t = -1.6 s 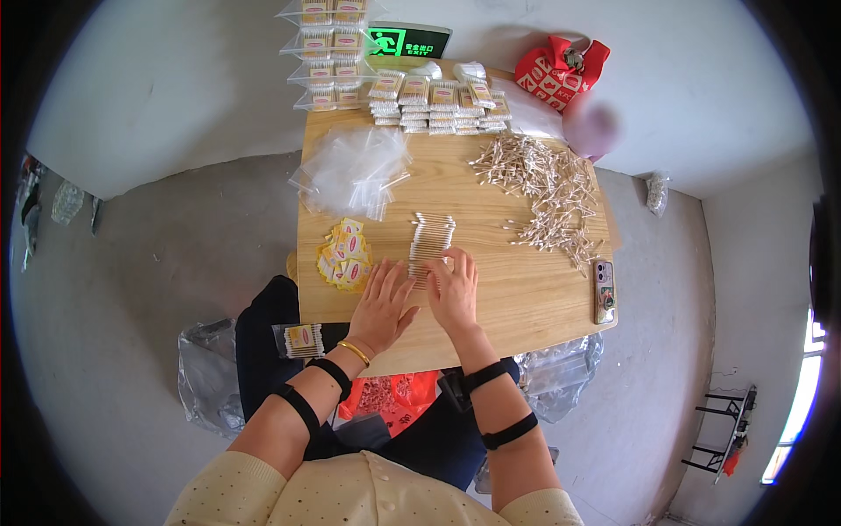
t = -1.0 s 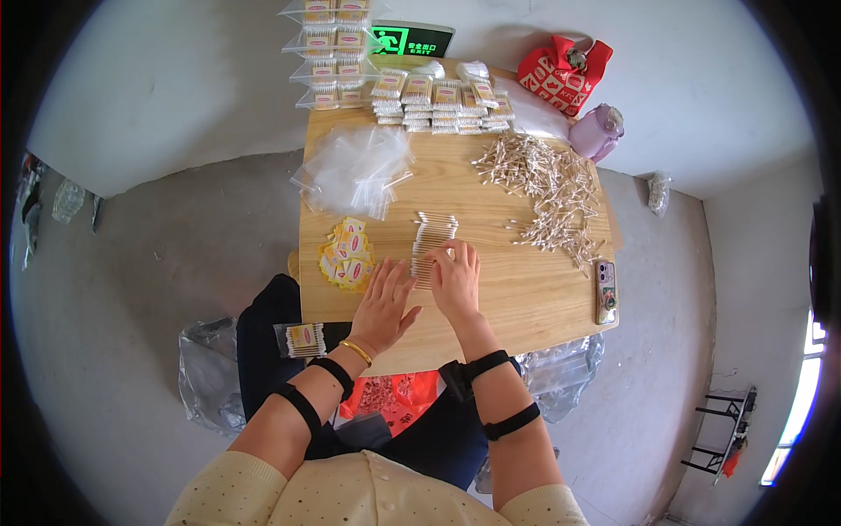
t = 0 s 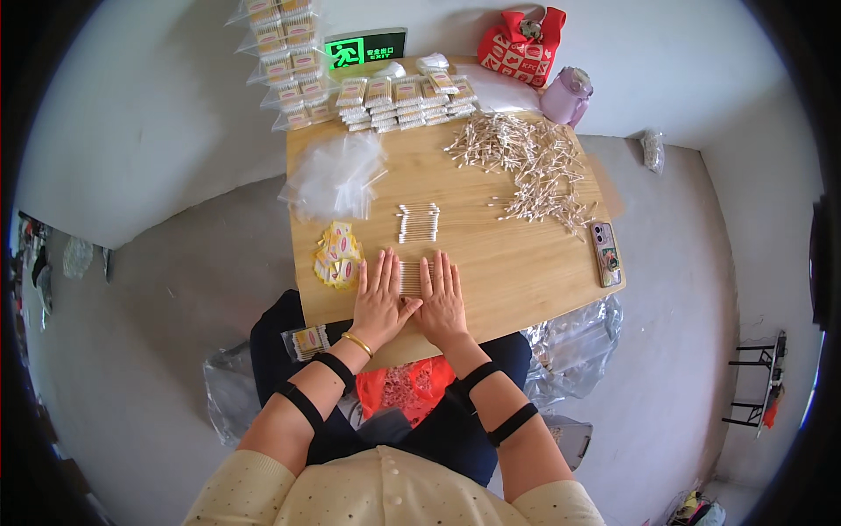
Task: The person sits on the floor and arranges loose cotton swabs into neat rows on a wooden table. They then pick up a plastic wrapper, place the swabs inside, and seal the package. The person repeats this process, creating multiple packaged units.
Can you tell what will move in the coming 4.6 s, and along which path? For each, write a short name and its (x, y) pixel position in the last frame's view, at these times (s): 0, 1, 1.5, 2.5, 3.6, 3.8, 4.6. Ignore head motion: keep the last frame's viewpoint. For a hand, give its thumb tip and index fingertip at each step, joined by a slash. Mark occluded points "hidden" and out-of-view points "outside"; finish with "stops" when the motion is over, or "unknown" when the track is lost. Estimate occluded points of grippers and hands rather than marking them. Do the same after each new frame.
row of cotton swabs: (410, 277) (396, 292) (349, 329) (335, 333) hidden hidden hidden
left hand: (422, 300)/(395, 256) (316, 315)/(293, 288) (299, 313)/(306, 332) (292, 315)/(296, 335) (408, 267)/(397, 242) (417, 268)/(406, 235) (417, 269)/(405, 239)
right hand: (406, 296)/(426, 258) (394, 312)/(405, 270) (357, 342)/(354, 307) (336, 357)/(348, 309) (416, 272)/(421, 238) (416, 274)/(422, 240) (421, 259)/(421, 230)

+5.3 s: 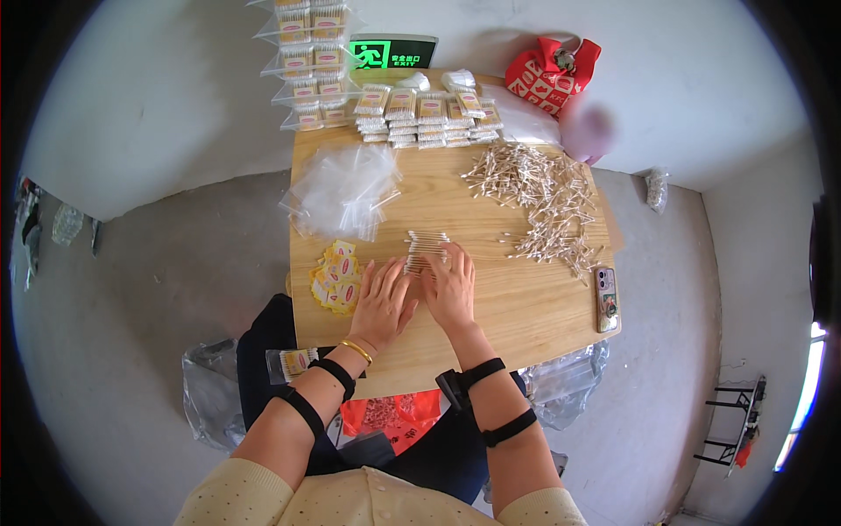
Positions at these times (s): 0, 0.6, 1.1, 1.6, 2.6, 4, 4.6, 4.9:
clear plastic swab packet with yellow label: (292, 364) (292, 364) (292, 364) (292, 364) (292, 364) (308, 357) (306, 355) (307, 374)
row of cotton swabs: (424, 255) (424, 256) (423, 258) (426, 288) (419, 286) (318, 361) hidden hidden
left hand: (414, 301)/(410, 274) (413, 301)/(412, 276) (414, 301)/(411, 272) (420, 305)/(417, 269) (428, 307)/(412, 260) (281, 326)/(297, 343) (274, 323)/(280, 333) (332, 305)/(326, 296)
right hand: (426, 274)/(427, 254) (435, 259)/(431, 247) (437, 253)/(431, 246) (442, 286)/(439, 271) (406, 304)/(432, 266) (313, 376)/(329, 330) (314, 375)/(332, 331) (431, 332)/(454, 305)

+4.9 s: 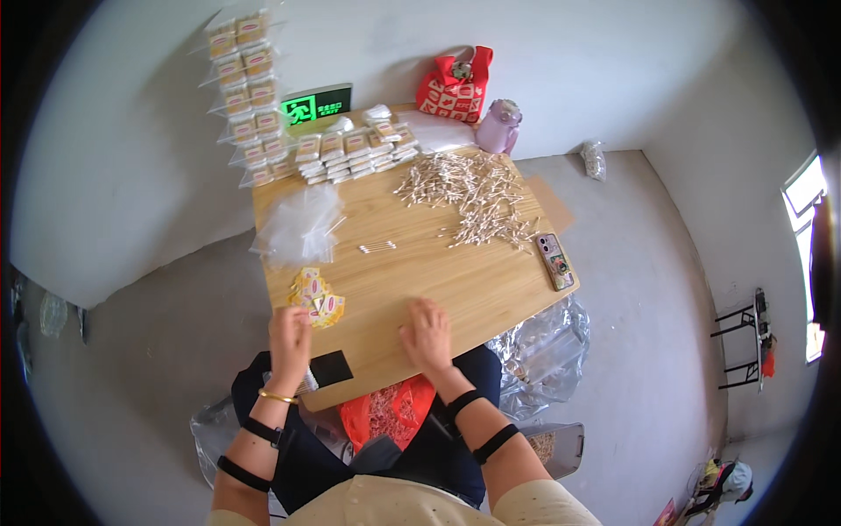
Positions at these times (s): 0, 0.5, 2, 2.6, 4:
bunch of cotton swabs: hidden hidden (407, 317) (414, 305) (390, 329)
left hand: (309, 321)/(303, 315) (388, 279)/(371, 244) (406, 341)/(400, 302) (407, 328)/(401, 293) (391, 346)/(381, 309)
right hand: (402, 331)/(414, 302) (458, 246)/(453, 228) (405, 278)/(402, 273) (424, 316)/(421, 281) (403, 344)/(399, 319)

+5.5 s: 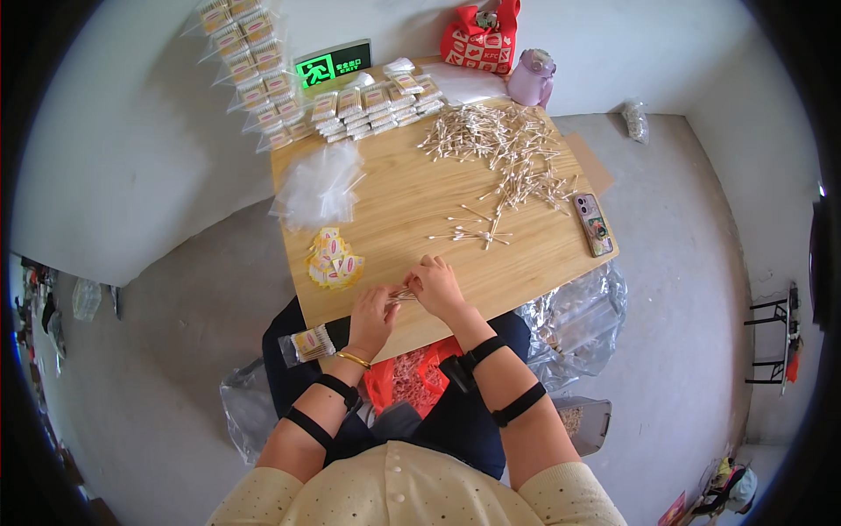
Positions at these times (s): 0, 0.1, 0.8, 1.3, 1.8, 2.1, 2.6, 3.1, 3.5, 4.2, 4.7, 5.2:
bunch of cotton swabs: (401, 295) (405, 292) (402, 288) (417, 289) (408, 297) (408, 298) (409, 294) (411, 292) (408, 288) (404, 282) (407, 291) (402, 292)
left hand: (395, 308)/(395, 291) (393, 309)/(389, 289) (389, 300)/(386, 291) (423, 330)/(412, 287) (429, 357)/(416, 314) (425, 357)/(407, 316) (429, 342)/(402, 299) (428, 336)/(404, 292) unknown
right hand: (414, 282)/(409, 278) (420, 283)/(414, 276) (421, 295)/(415, 277) (445, 297)/(444, 273) (445, 306)/(444, 282) (446, 305)/(444, 283) (447, 304)/(443, 284) (447, 305)/(444, 283) (446, 305)/(443, 282) (411, 278)/(410, 249) (444, 280)/(438, 254) (418, 336)/(415, 308)

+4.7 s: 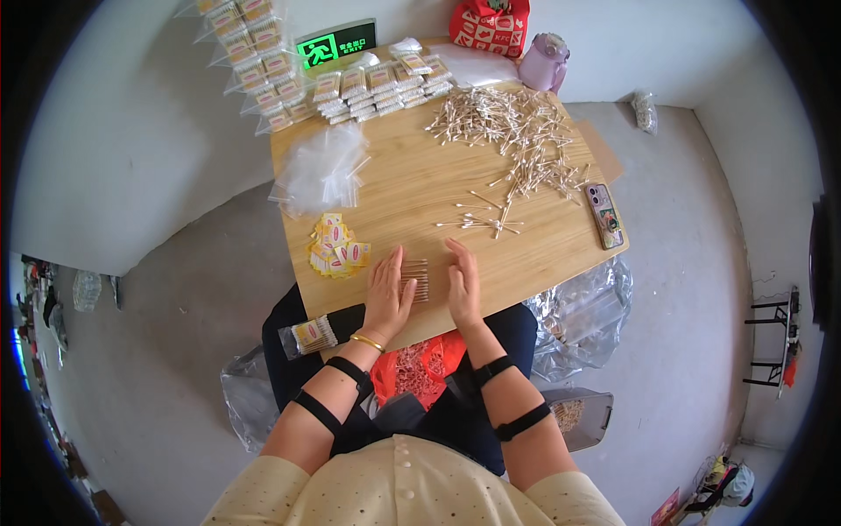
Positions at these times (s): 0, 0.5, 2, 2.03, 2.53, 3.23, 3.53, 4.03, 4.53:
left hand: (417, 282)/(400, 246) (396, 326)/(384, 286) (405, 326)/(392, 292) (405, 326)/(392, 292) (405, 326)/(393, 293) (404, 326)/(392, 294) (405, 327)/(393, 295) (406, 328)/(384, 289) (419, 306)/(388, 264)
right hand: (453, 269)/(447, 242) (424, 326)/(422, 297) (419, 297)/(416, 279) (419, 296)/(416, 279) (421, 288)/(415, 272) (436, 259)/(433, 243) (463, 221)/(463, 215) (430, 274)/(426, 258) (404, 305)/(419, 261)

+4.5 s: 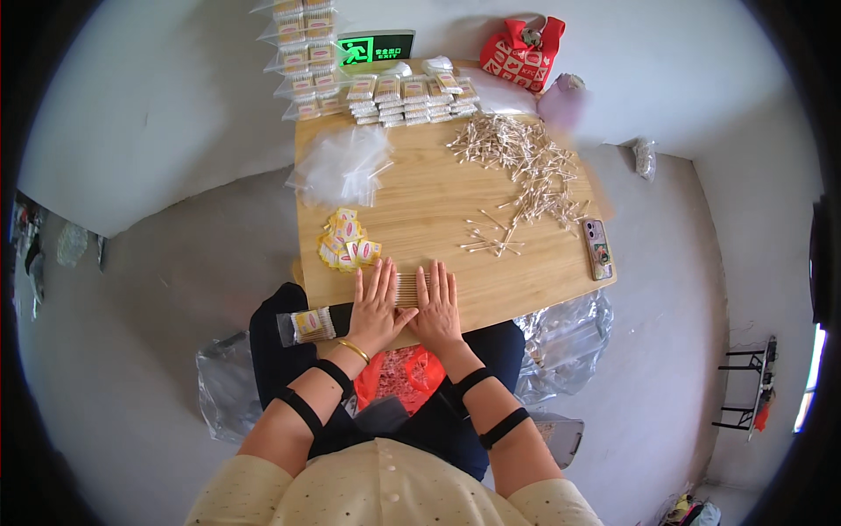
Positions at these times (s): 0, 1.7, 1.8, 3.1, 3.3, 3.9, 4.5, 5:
clear plastic swab packet with yellow label: (306, 326) (315, 323) (315, 323) (307, 322) (307, 323) (294, 321) (258, 326) (294, 338)
bunch of cotton swabs: (406, 289) (337, 319) (337, 319) hidden hidden hidden hidden hidden
left hand: (417, 312)/(393, 268) (289, 298)/(308, 309) (290, 297)/(308, 311) (315, 316)/(314, 312) (317, 318)/(316, 315) (305, 317)/(304, 313) (269, 319)/(272, 308) (302, 335)/(311, 311)
right hand: (402, 310)/(422, 269) (332, 337)/(339, 296) (330, 339)/(338, 296) (330, 333)/(327, 306) (339, 337)/(331, 319) (324, 339)/(314, 326) (306, 317)/(309, 315) (343, 335)/(349, 328)

